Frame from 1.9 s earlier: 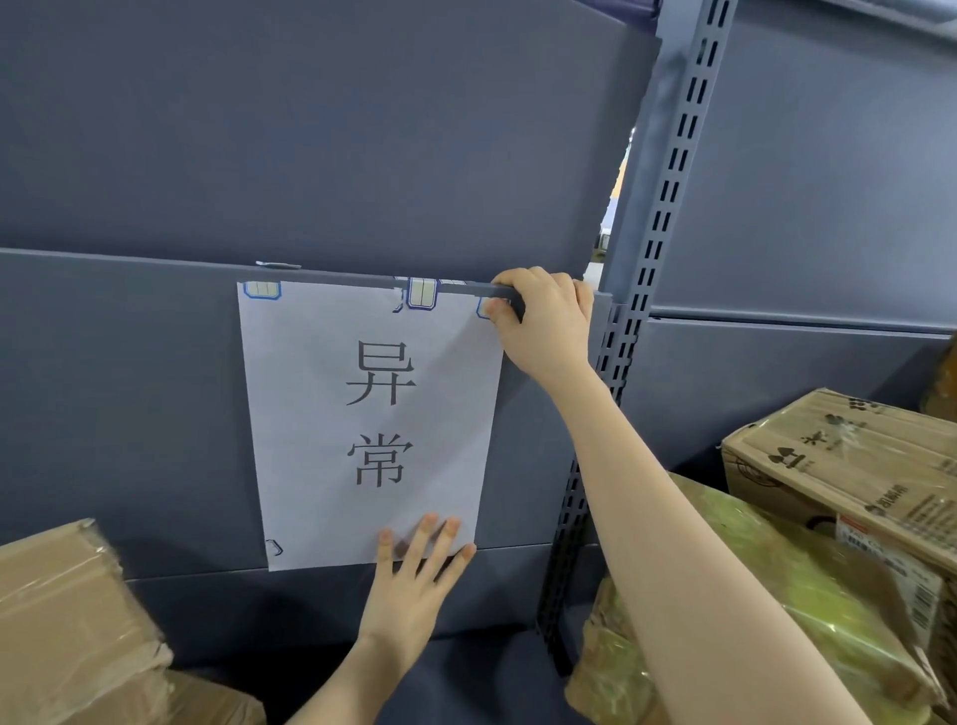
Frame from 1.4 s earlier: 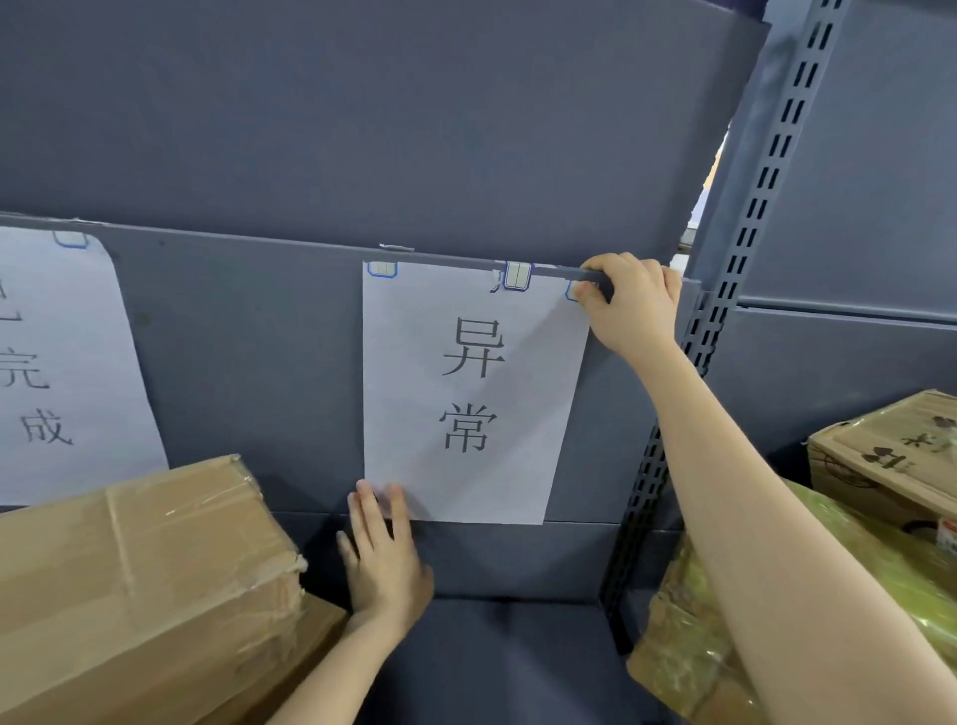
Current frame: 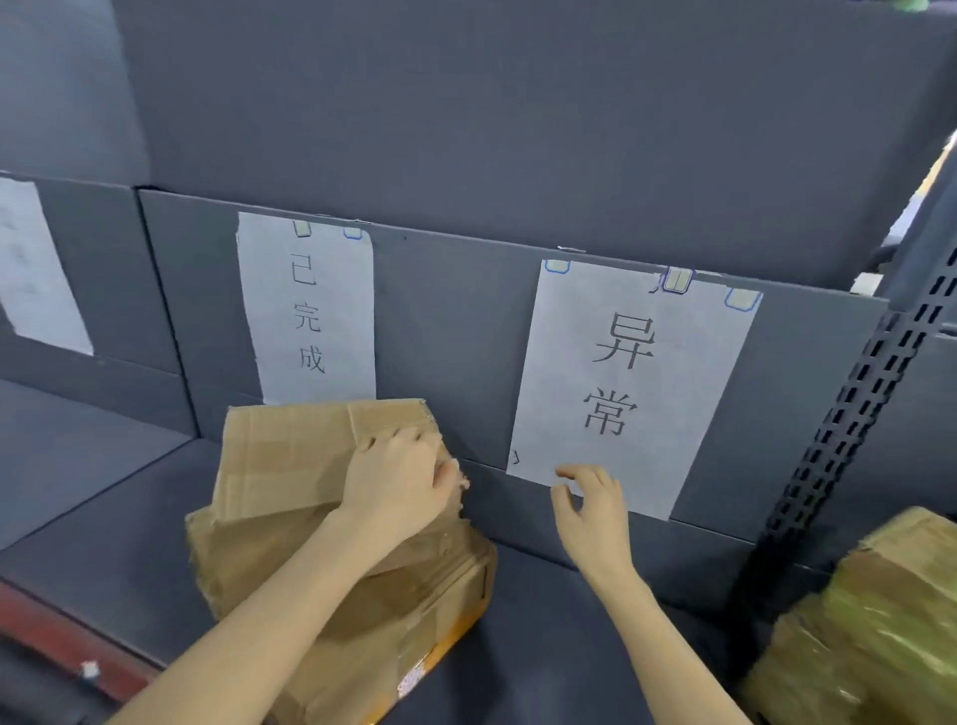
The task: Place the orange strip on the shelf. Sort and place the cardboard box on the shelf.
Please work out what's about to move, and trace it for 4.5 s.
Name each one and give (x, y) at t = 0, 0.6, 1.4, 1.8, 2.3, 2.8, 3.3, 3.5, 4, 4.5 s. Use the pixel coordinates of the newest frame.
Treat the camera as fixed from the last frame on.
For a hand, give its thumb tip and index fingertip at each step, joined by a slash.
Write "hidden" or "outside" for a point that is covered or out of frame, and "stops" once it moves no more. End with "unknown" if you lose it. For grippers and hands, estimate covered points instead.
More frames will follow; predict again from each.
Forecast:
cardboard box with white shipping label: (321, 471) (314, 485) (437, 567) stops
left hand: (456, 442)/(444, 426) (278, 552)/(280, 535) outside outside unknown
right hand: (561, 482)/(553, 466) (440, 602)/(452, 582) outside outside unknown

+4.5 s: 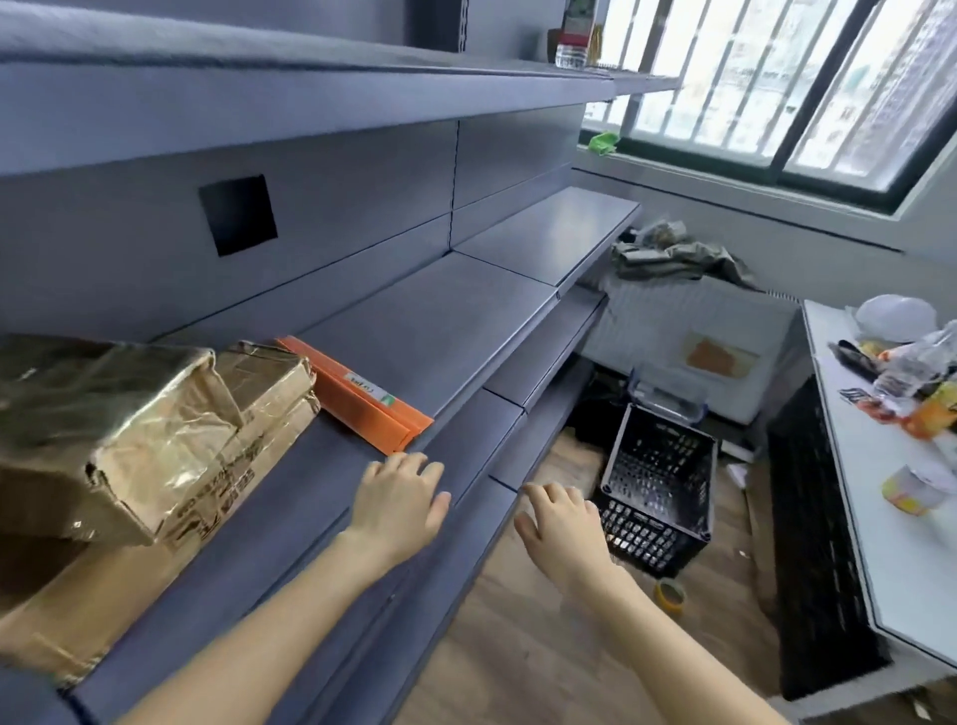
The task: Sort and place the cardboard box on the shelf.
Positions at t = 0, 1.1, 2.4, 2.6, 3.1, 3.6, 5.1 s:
orange strip with label: (359, 389) (363, 380) (413, 346) (397, 360) (374, 490) outside hidden
plain orange strip: (344, 404) (357, 378) (379, 345) (369, 363) (321, 581) hidden hidden
plain orange strip: hidden (348, 390) (366, 356) (356, 374) (303, 577) hidden hidden
left hand: (435, 513)/(421, 507) (381, 410)/(347, 403) (392, 402)/(370, 375) (380, 418)/(356, 395) (362, 672)/(324, 640) unknown
right hand: (516, 503)/(520, 480) (387, 396)/(379, 395) (430, 381)/(417, 370) (419, 394)/(406, 384) (418, 550)/(399, 550) outside unknown

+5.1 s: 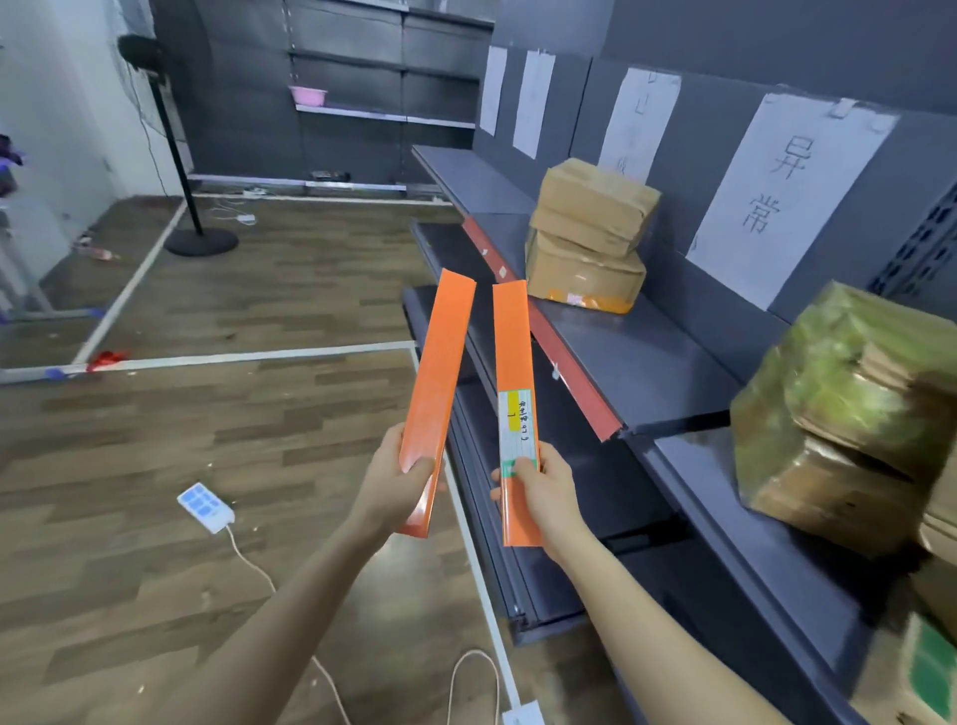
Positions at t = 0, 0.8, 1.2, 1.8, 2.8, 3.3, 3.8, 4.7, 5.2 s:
orange strip with label: (516, 414) (474, 290) (453, 256) (425, 206) (457, 169) (476, 192) (477, 191) (478, 189) (467, 180)
plain orange strip: (435, 401) (430, 274) (411, 242) (377, 184) (415, 148) (457, 149) (468, 155) (469, 183) (465, 182)
plain orange strip: (435, 404) (430, 275) (411, 244) (377, 185) (415, 149) (457, 149) (467, 156) (468, 184) (464, 182)
left hand: (432, 459)/(426, 428) (427, 303)/(423, 288) (412, 266)/(406, 255) (374, 202)/(372, 192) (408, 161)/(412, 155) (446, 157)/(452, 154) (458, 161)/(464, 158) (457, 176)/(468, 176) (451, 168)/(459, 168)
right hand: (519, 464)/(508, 446) (476, 301)/(470, 294) (456, 261)/(451, 254) (418, 203)/(417, 200) (445, 166)/(444, 163) (466, 179)/(464, 181) stops

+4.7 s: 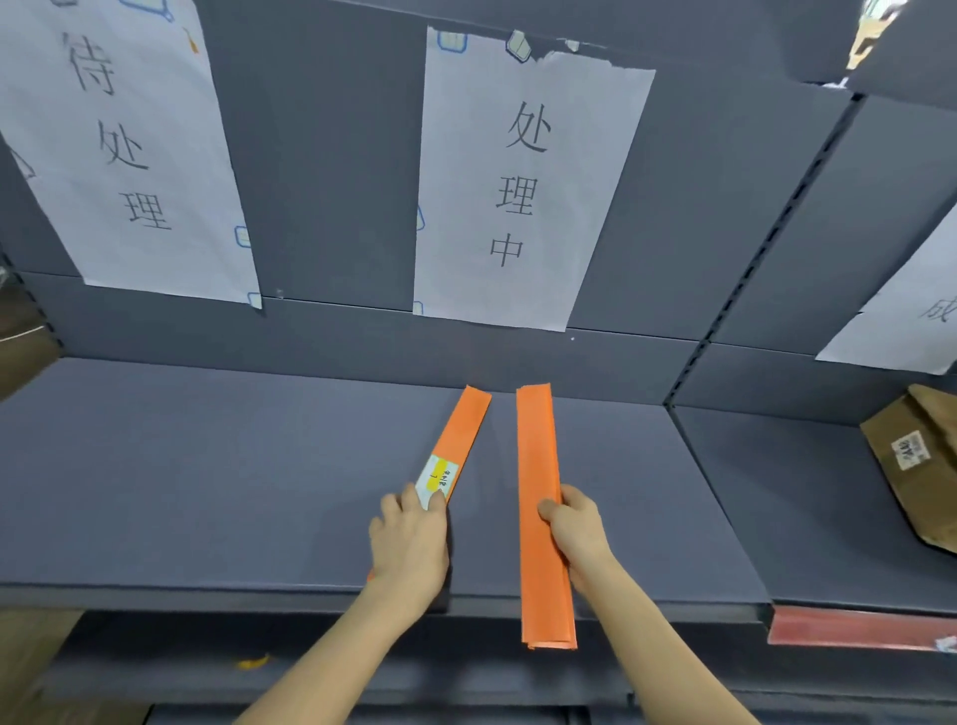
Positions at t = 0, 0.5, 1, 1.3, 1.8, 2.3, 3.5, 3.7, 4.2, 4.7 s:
orange strip with label: (440, 472) (345, 473) (340, 469) (337, 464) (343, 449) (343, 449) (343, 449) (343, 449) hidden hidden
plain orange strip: (541, 514) (508, 518) (508, 519) (505, 509) (493, 483) (497, 480) (714, 505) (714, 501) (706, 491) (711, 482)
plain orange strip: (544, 517) (510, 521) (508, 522) (506, 512) (495, 487) (545, 494) (823, 545) (836, 549) (870, 563) (949, 608)
left hand: (429, 521)/(431, 481) (347, 513)/(335, 481) (340, 504)/(328, 480) (360, 495)/(351, 468) (489, 488)/(501, 476) (498, 494)/(497, 480) (757, 535)/(708, 492) (752, 526)/(709, 486) (745, 516)/(706, 483) (899, 530)/(867, 503)
right hand: (545, 506)/(534, 505) (510, 505)/(499, 498) (508, 504)/(497, 499) (507, 498)/(494, 496) (505, 480)/(486, 463) (559, 490)/(546, 481) (804, 544)/(813, 507) (819, 549)/(821, 509) (854, 562)/(855, 523) (934, 616)/(937, 574)

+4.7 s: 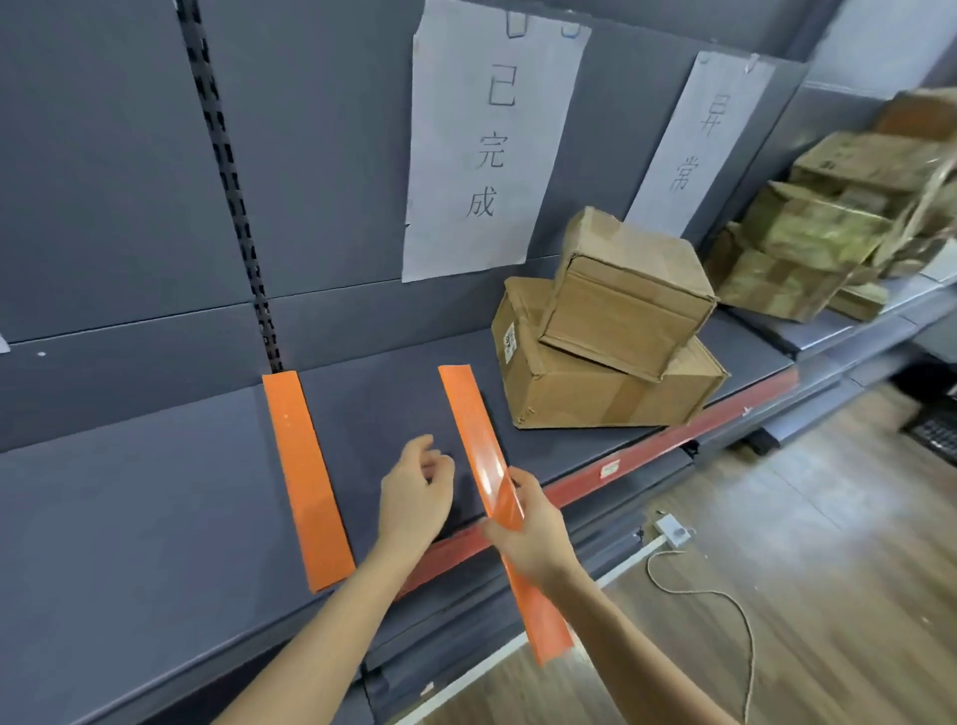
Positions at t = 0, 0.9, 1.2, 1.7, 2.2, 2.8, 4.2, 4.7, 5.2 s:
plain orange strip: (499, 505) (834, 519) (870, 480) (795, 359) (731, 343) (706, 344) (662, 369) (648, 366) (664, 369)
cardboard box with white shipping label: (628, 293) (628, 293) (628, 293) (628, 293) (628, 293) (608, 303) (564, 306) stops
cardboard box with orange tape: (598, 374) (598, 374) (598, 374) (598, 374) (619, 382) (628, 395) (621, 408) (637, 400) (637, 400)
left hand: (445, 454)/(433, 430) (815, 502)/(814, 496) (874, 462)/(858, 447) (729, 356)/(712, 329) (681, 403)/(666, 376) (669, 404)/(649, 380) (624, 413)/(587, 398) (623, 413)/(587, 397) (642, 407)/(601, 399)
right hand: (485, 521)/(495, 473) (880, 631)/(852, 575) (897, 583)/(886, 542) (813, 428)/(814, 416) (749, 394)/(741, 382) (729, 387)/(710, 369) (678, 424)/(651, 396) (660, 419)/(639, 401) (674, 350)/(651, 345)

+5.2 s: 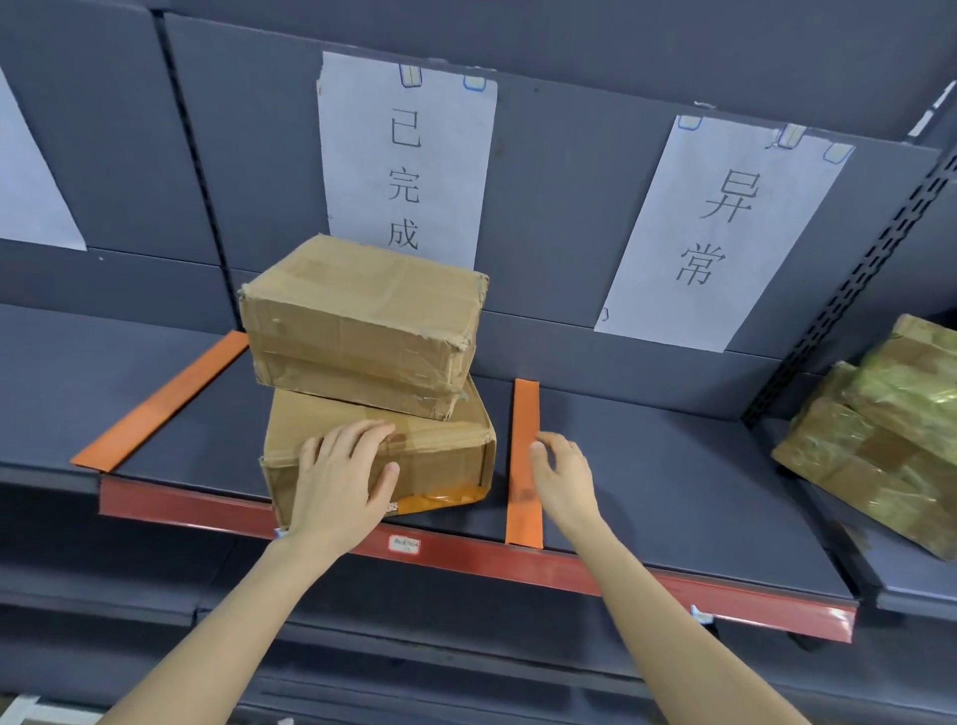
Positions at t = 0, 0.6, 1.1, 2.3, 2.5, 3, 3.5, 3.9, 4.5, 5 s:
cardboard box with white shipping label: (363, 324) (372, 328) (382, 326) (430, 247) (415, 233) (412, 247) (407, 319) (435, 300) (438, 291) (322, 318)
left hand: (392, 462)/(386, 443) (261, 277)/(212, 251) (280, 252)/(282, 279) (282, 223)/(335, 261) (264, 217)/(329, 260) (272, 259)/(304, 258) (255, 288)/(307, 271) (279, 280)/(295, 291) (396, 294)/(396, 317) (233, 329)/(268, 328)
right hand: (537, 444)/(532, 433) (476, 322)/(457, 335) (464, 313)/(449, 327) (548, 295)/(545, 276) (533, 300)/(538, 275) (574, 257)/(539, 272) (555, 268)/(498, 319) (567, 261)/(526, 278) (560, 302)/(552, 334) (449, 303)/(424, 312)

